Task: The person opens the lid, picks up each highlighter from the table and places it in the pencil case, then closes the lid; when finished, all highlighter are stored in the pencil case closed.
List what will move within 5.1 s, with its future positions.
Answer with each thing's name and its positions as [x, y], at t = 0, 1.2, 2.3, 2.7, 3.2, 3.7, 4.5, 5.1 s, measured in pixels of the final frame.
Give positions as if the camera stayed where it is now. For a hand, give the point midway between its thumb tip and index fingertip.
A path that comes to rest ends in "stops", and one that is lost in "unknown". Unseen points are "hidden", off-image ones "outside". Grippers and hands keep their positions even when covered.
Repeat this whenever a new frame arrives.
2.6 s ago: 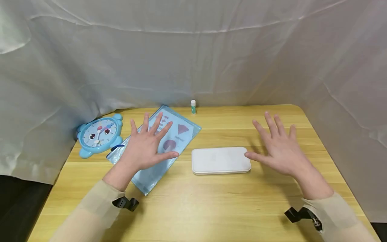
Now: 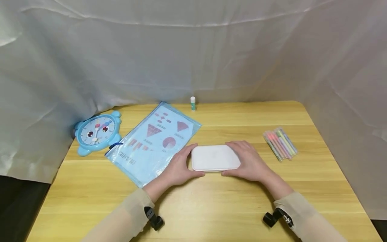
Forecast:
right hand: [225, 158] [225, 155] [235, 143] [239, 134] [244, 129] stops

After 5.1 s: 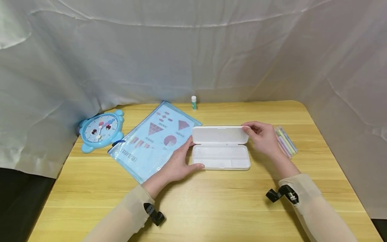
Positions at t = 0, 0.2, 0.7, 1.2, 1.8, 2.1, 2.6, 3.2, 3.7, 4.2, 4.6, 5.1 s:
right hand: [243, 127] [243, 128] [243, 128] [244, 128] [244, 128] [244, 128] [244, 128] [245, 128] [246, 127] [258, 122] [265, 126] [270, 129]

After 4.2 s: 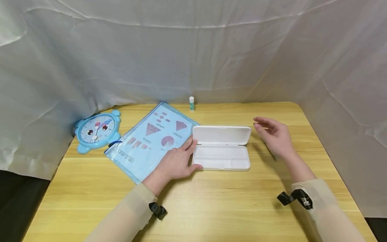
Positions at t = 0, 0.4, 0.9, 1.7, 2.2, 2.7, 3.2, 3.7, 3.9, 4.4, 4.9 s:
green highlighter: [272, 154] [272, 154] [272, 154] [272, 154] [268, 145] [266, 146] [264, 146] [266, 140] [268, 138] [258, 134] [241, 136]
right hand: [256, 122] [262, 126] [267, 130] [274, 140] [272, 150] [268, 153] [268, 152] [273, 147] [274, 144] [264, 139] [248, 140]

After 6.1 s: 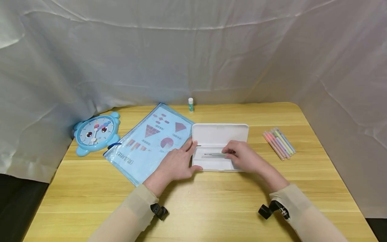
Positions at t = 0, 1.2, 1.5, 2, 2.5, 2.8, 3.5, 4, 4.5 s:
orange highlighter: [275, 147] [275, 147] [275, 147] [275, 147] [275, 147] [275, 147] [270, 146] [269, 146] [269, 139]
right hand: [225, 155] [237, 149] [247, 147] [265, 145] [280, 147] [281, 150] [275, 153] [275, 151] [276, 142]

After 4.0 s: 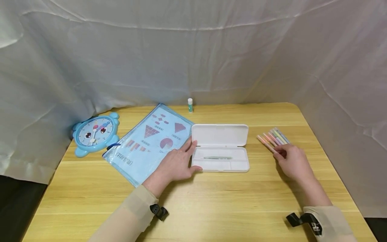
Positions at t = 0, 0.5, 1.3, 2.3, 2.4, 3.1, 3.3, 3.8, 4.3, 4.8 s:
orange highlighter: [268, 146] [268, 139] [254, 129] [217, 146] [215, 148] [215, 155] stops
right hand: [275, 151] [275, 142] [263, 133] [227, 148] [226, 150] [223, 153] [223, 154] [226, 152] [247, 141] [270, 141]

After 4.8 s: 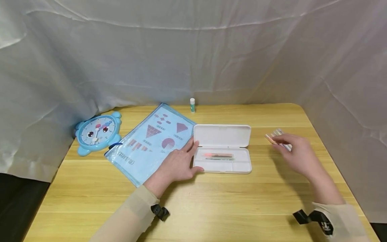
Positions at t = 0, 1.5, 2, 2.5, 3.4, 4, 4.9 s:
coral pink highlighter: [274, 143] [275, 147] [273, 143] [263, 133] [229, 143] [218, 150] [217, 153]
right hand: [273, 142] [281, 154] [281, 148] [271, 139] [239, 146] [228, 150] [226, 153]

